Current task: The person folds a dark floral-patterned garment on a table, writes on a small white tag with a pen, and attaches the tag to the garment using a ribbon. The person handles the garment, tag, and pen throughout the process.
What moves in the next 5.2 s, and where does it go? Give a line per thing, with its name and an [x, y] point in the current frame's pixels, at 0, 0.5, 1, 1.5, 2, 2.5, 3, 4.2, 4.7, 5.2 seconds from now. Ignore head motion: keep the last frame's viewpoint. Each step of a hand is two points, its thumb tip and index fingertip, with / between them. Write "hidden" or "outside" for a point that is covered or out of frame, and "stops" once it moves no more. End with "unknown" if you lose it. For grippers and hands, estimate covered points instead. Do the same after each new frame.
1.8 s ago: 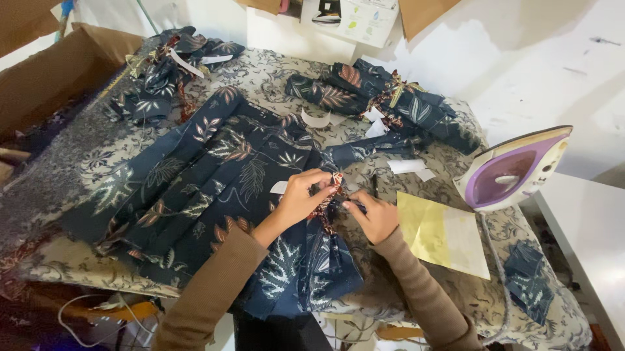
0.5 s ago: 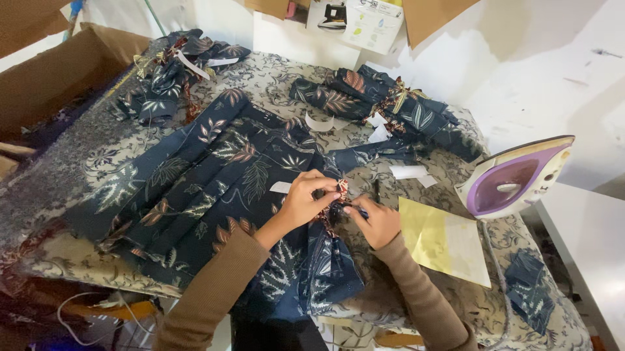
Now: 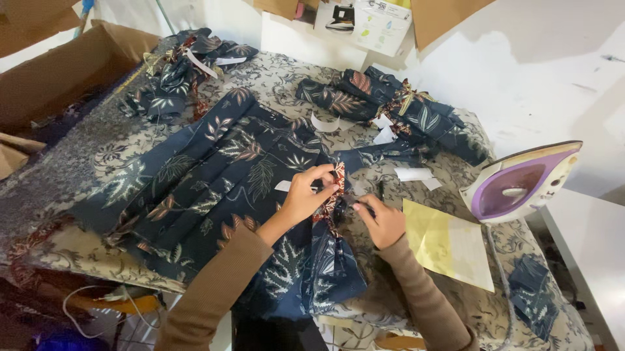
left hand: [335, 188]/[334, 168] [335, 192]/[333, 170] [333, 188]/[330, 162] [330, 192]/[329, 168] [339, 194]/[337, 175] [339, 195]/[336, 175] [339, 195]/[338, 176] [338, 191]/[337, 178] [338, 193]/[340, 181] [338, 194]/[342, 180]

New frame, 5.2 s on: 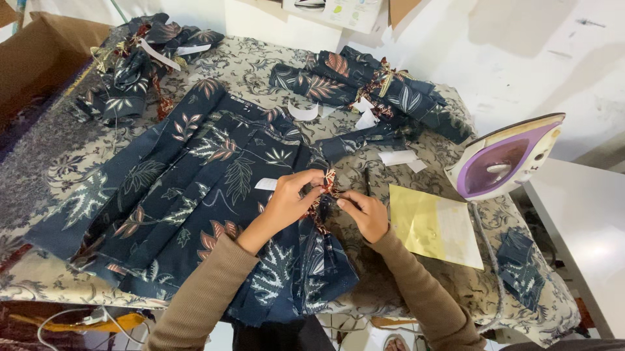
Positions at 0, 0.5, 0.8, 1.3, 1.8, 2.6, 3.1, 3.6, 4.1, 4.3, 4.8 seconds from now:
left hand: [323, 189]/[326, 174] [321, 186]/[321, 172] [320, 186]/[319, 171] [325, 184]/[322, 165] [329, 178]/[331, 167] [331, 181]/[334, 171] stops
right hand: [340, 202]/[341, 201] [342, 200]/[343, 199] [341, 200]/[343, 200] [419, 169]/[429, 162] [422, 185]/[420, 179] [411, 186]/[419, 180] stops

